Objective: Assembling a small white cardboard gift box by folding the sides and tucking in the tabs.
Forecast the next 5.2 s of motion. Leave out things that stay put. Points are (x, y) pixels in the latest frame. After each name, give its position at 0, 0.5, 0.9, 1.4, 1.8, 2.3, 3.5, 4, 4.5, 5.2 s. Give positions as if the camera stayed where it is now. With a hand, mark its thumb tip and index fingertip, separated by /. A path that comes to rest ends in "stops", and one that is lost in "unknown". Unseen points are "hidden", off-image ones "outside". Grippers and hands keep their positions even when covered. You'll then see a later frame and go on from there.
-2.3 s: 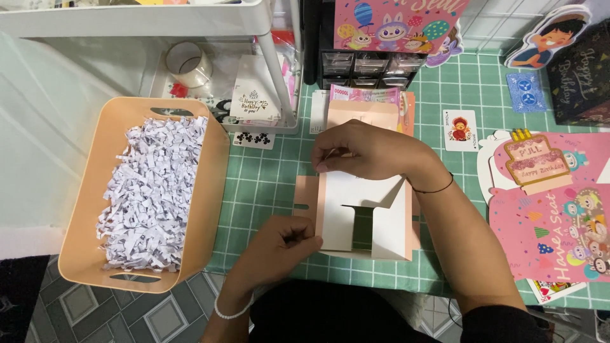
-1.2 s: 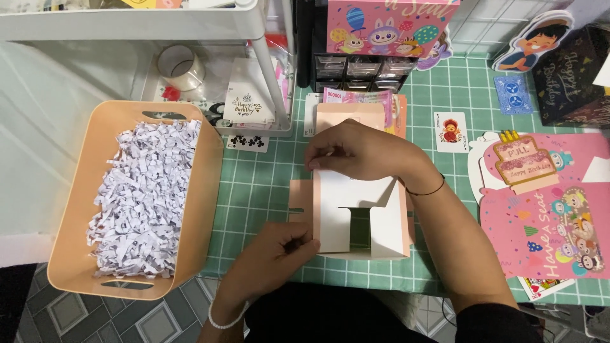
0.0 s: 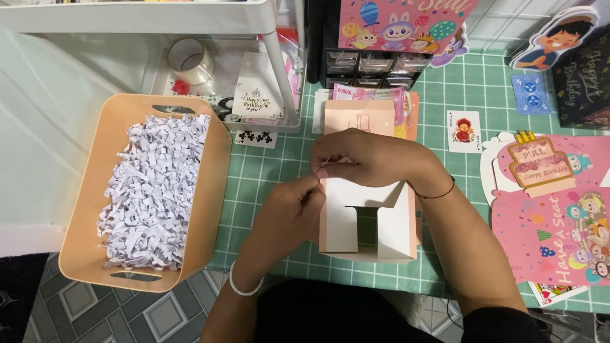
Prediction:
peach and white cardboard gift box: (367, 210) (367, 209) (365, 208) (364, 208) (368, 213) (373, 218) (391, 245) (310, 232) (343, 206) (382, 196)
left hand: (321, 187)/(320, 208) (322, 207)/(307, 233) (319, 209)/(307, 230) (322, 224)/(309, 244) (321, 283)/(304, 195) (345, 277)/(299, 163) (344, 267)/(317, 266) (245, 243)/(215, 276) (381, 284)/(280, 225) (391, 260)/(348, 193)
right hand: (320, 167)/(316, 179) (319, 173)/(317, 180) (318, 171)/(316, 177) (318, 172)/(314, 179) (319, 180)/(320, 189) (323, 176)/(316, 159) (519, 177)/(538, 175) (383, 221)/(401, 158) (395, 204)/(388, 187) (449, 197)/(439, 169)

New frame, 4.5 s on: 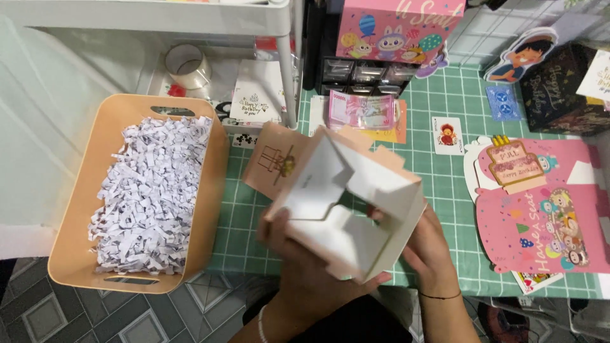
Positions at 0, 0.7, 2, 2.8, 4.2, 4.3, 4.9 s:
peach and white cardboard gift box: (345, 202) (383, 190) (380, 183) (370, 184) stops
left hand: (386, 273)/(291, 217) (392, 251)/(351, 188) (399, 229)/(386, 169) (353, 193)/(358, 161) (382, 227)/(358, 152) (382, 228)/(359, 152) (381, 230)/(368, 157)
right hand: (392, 200)/(384, 185) (446, 186)/(435, 163) (420, 187)/(413, 185) (373, 186)/(384, 152) (403, 171)/(420, 133) (410, 173)/(426, 135) (398, 187)/(415, 139)

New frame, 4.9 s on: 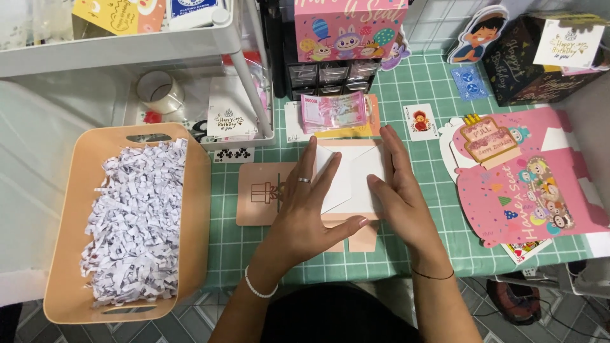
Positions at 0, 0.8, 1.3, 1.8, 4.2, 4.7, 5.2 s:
left hand: (363, 223)/(339, 154) (362, 221)/(340, 159) (363, 221)/(340, 160) (364, 225)/(312, 150) (340, 218)/(318, 163) (348, 227)/(309, 147) (342, 233)/(310, 141)
right hand: (374, 179)/(382, 131) (373, 201)/(385, 161) (375, 200)/(384, 165) (380, 212)/(386, 176) unknown

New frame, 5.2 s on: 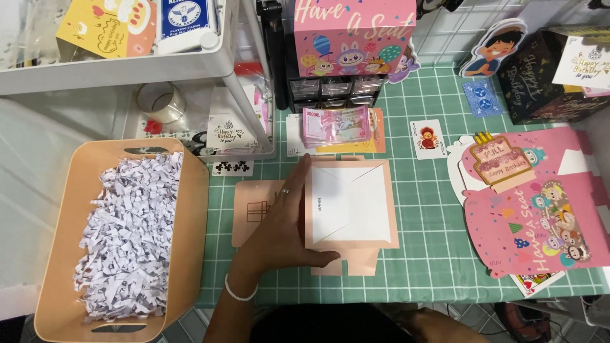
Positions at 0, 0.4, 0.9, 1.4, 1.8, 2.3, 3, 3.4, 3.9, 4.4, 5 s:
peach and white cardboard gift box: (349, 207) (347, 209) (341, 199) (366, 191) (392, 192) (377, 228) (350, 238) (349, 226) stops
left hand: (339, 259)/(308, 160) (335, 254)/(309, 162) (299, 213)/(299, 159) (300, 196)/(294, 157) (314, 238)/(295, 238) (328, 235)/(321, 223) (335, 211)/(335, 192) (320, 198)/(295, 188) (314, 217)/(302, 220) (313, 224)/(298, 234) (309, 241)/(294, 260)
right hand: (402, 339)/(388, 322) (432, 275)/(411, 292) (398, 231)/(410, 179) (434, 184)/(428, 165) (458, 162)/(453, 160) (424, 225)/(433, 221) (387, 245)/(427, 254) (394, 235)/(411, 251) (391, 225)/(412, 247) (382, 227)/(412, 253) (391, 241)/(408, 269)

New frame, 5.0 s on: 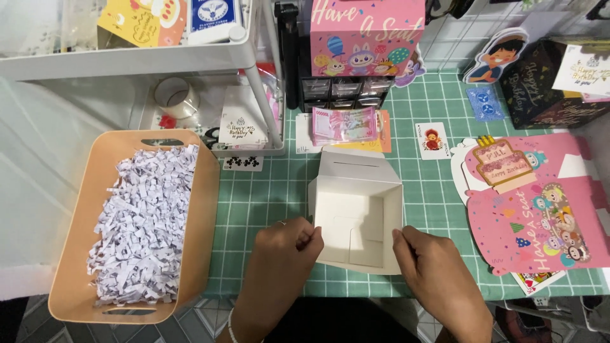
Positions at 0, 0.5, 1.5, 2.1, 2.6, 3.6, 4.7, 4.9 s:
orange plastic basket of shredded paper: (138, 225) (138, 225) (138, 225) (138, 225) (138, 225) (138, 225) (144, 226) (152, 231)
left hand: (317, 233)/(303, 251) (323, 194)/(312, 204) (316, 224)/(295, 245) (327, 195)/(299, 215) (319, 183)/(300, 206) (287, 205)/(277, 203) (112, 314)/(52, 335) (128, 329)/outside
right hand: (395, 237)/(412, 264) (389, 198)/(413, 227) (394, 234)/(406, 253) (384, 194)/(417, 220) (387, 182)/(408, 209) (401, 198)/(428, 230) (398, 201)/(413, 217) (397, 201)/(411, 216)

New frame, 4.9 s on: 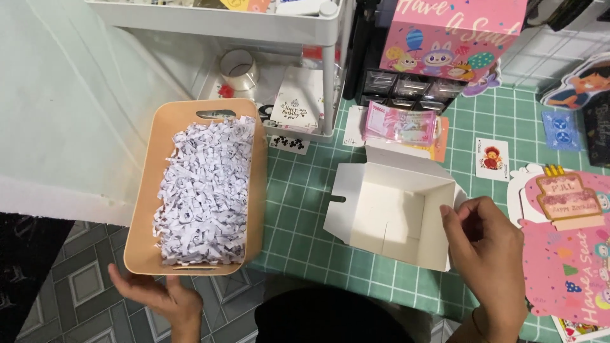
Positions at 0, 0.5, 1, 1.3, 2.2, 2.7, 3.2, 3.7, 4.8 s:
peach and white cardboard gift box: (399, 213) (399, 214) (400, 214) (401, 215) (390, 189) (389, 205) (397, 214) (397, 222) (392, 201)
orange plastic basket of shredded paper: (199, 188) (199, 190) (216, 190) (223, 183) (239, 157) stops
left hand: (166, 270)/(109, 269) (192, 278)/(172, 269) (252, 264)/(232, 267) (285, 242)/(268, 240) (341, 182)/(327, 162) (352, 171)/(346, 165) (346, 186)/(365, 165) (355, 186)/(365, 162) (403, 87)/(398, 41)
right hand: (448, 211)/(460, 230) (449, 212)/(460, 229) (449, 212)/(458, 221) (449, 215)/(464, 211) (443, 188)/(448, 186) (436, 205)/(441, 202) (464, 180)/(453, 182) (429, 189)/(445, 156) (422, 164)/(434, 126)

